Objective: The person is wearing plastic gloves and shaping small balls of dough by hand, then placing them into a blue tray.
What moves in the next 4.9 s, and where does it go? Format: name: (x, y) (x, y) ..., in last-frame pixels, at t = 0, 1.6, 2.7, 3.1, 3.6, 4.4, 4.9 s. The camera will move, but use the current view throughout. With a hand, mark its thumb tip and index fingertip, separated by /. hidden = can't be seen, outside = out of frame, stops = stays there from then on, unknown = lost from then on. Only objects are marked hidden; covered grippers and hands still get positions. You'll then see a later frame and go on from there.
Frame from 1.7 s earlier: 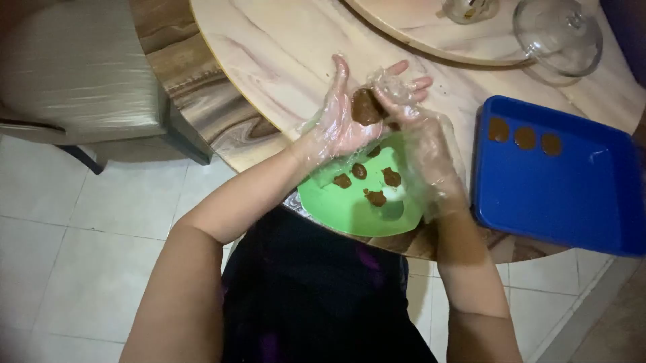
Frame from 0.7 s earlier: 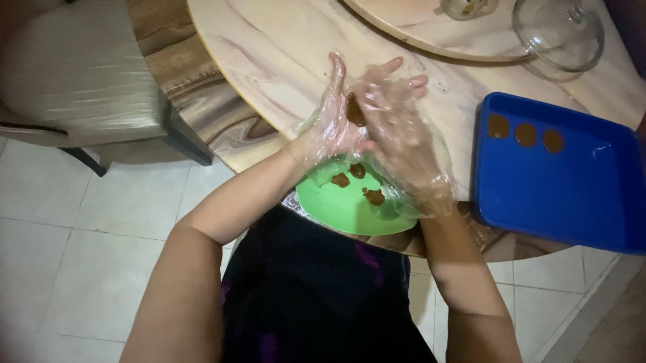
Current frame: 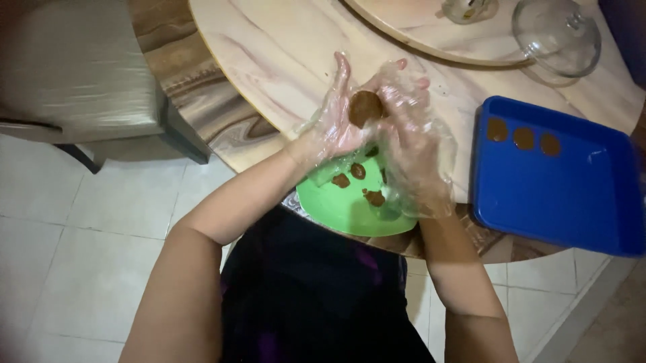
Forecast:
brown dough piece: (365, 109) (364, 116) (355, 115) (355, 110) (368, 116) (356, 115) (349, 113)
left hand: (337, 51)/(407, 62) (346, 55)/(405, 65) (320, 52)/(393, 52) (317, 50)/(389, 48) (335, 56)/(399, 64) (332, 54)/(402, 66) (324, 53)/(388, 54)
right hand: (382, 110)/(382, 88) (363, 125)/(364, 95) (352, 160)/(361, 87) (344, 166)/(358, 86) (365, 121)/(372, 95) (371, 117)/(384, 88) (348, 148)/(363, 87)

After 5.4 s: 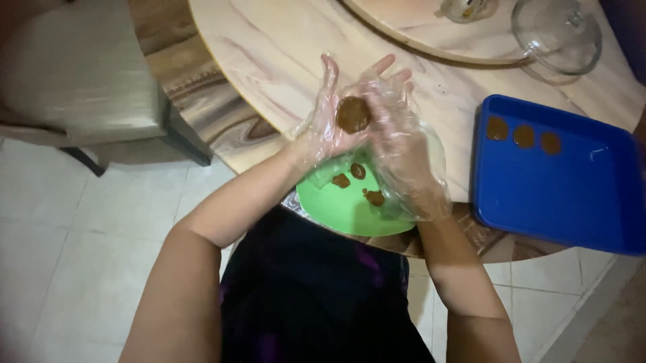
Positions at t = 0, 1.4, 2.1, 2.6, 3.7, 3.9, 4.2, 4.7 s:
brown dough piece: (353, 115) (356, 115) (371, 128) (347, 115) (371, 132) (365, 125) (354, 113) (361, 121)
left hand: (325, 52)/(394, 55) (320, 57)/(392, 57) (338, 67)/(396, 81) (313, 59)/(378, 55) (340, 72)/(390, 82) (340, 63)/(396, 76) (322, 59)/(388, 60) (327, 58)/(390, 58)
right hand: (370, 131)/(362, 81) (349, 168)/(361, 89) (352, 131)/(365, 113) (331, 167)/(339, 98) (362, 130)/(371, 119) (374, 124)/(371, 114) (347, 167)/(357, 102) (323, 156)/(333, 104)

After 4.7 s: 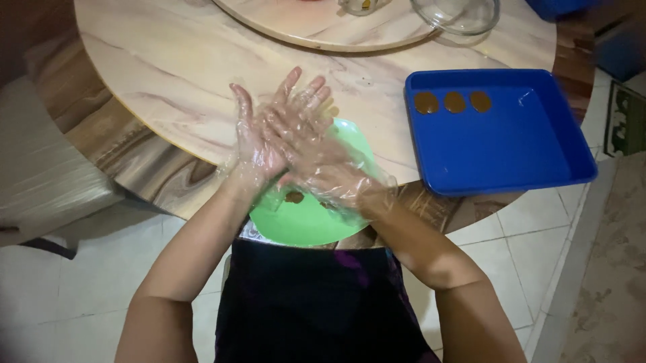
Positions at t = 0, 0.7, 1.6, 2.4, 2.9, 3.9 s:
brown dough piece: (286, 137) (300, 143) hidden (302, 142) stops
left hand: (233, 87)/(299, 69) (259, 92)/(320, 95) (239, 90)/(305, 78) (253, 92)/(319, 90) stops
right hand: (265, 178)/(257, 127) (286, 142)/(293, 134) (288, 156)/(282, 130) (291, 141)/(299, 132) (291, 141)/(291, 129) (295, 136)/(295, 129)

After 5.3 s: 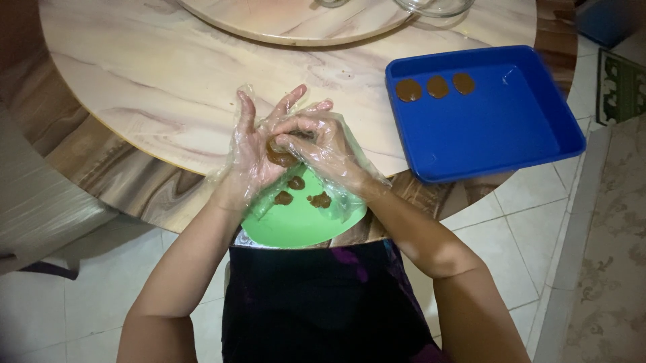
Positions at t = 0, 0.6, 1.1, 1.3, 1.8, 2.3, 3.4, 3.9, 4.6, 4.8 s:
brown dough piece: (283, 149) (283, 150) (283, 150) (284, 150) (286, 139) (305, 115) (297, 124) (298, 126) (292, 120) (293, 120)
left hand: (235, 95)/(299, 89) (238, 97)/(299, 92) (236, 96)/(300, 90) (236, 90)/(302, 86) (241, 91)/(306, 89) (284, 102)/(294, 96) (290, 109)/(286, 104) (293, 111)/(290, 106) (287, 104)/(282, 99) (286, 105)/(282, 102)
right hand: (273, 141)/(269, 130) (273, 141)/(268, 132) (272, 146)/(266, 128) (269, 150)/(264, 134) (284, 127)/(281, 119) (302, 102)/(300, 95) (293, 110)/(296, 100) (292, 109)/(296, 107) (289, 112)/(295, 106) (287, 110)/(294, 102)

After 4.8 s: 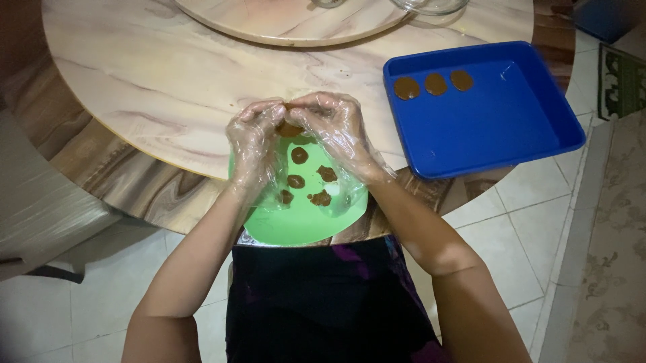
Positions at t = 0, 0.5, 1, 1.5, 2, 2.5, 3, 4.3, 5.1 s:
brown dough piece: (291, 120) (290, 121) (294, 123) (301, 113) (302, 118) (264, 133) (276, 136) (283, 147) (264, 141)
left hand: (284, 105)/(280, 102) (282, 107)/(280, 105) (285, 106)/(286, 104) (295, 115)/(295, 108) (301, 118)/(297, 114) (244, 95)/(297, 87) (240, 93)/(305, 103) (252, 86)/(322, 107) (229, 102)/(290, 90)
right hand: (285, 110)/(292, 102) (288, 109)/(293, 105) (294, 110)/(297, 109) (298, 100)/(297, 92) (296, 102)/(299, 98) (256, 150)/(245, 116) (268, 141)/(261, 112) (272, 136)/(270, 130) (330, 159)/(323, 97)

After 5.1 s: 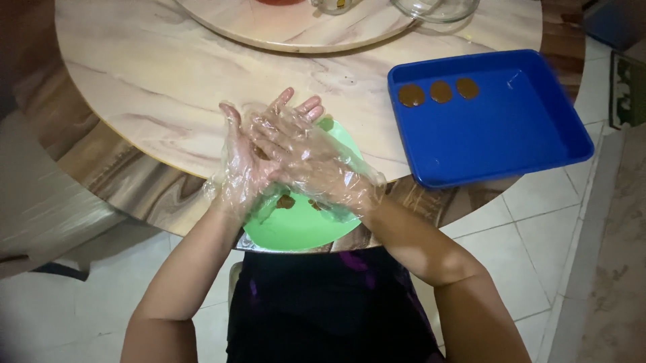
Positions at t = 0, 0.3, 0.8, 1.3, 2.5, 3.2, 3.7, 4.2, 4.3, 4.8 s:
brown dough piece: (262, 149) (264, 150) (255, 149) hidden hidden (281, 117) (283, 121) (285, 134) (288, 131) (289, 125)
left hand: (228, 110)/(290, 99) (212, 108)/(279, 86) (208, 104)/(273, 84) (238, 66)/(309, 51) (232, 72)/(300, 56) (235, 76)/(305, 61) (241, 76)/(309, 62) (324, 91)/(301, 94) (308, 86)/(335, 80) (240, 81)/(308, 68)
right hand: (330, 167)/(323, 106) (341, 173)/(327, 105) (248, 176)/(226, 128) (334, 107)/(297, 88) (300, 131)/(283, 103) (294, 149)/(282, 126) (276, 154)/(286, 143) (341, 119)/(342, 81) (351, 100)/(327, 76) (292, 134)/(288, 124)

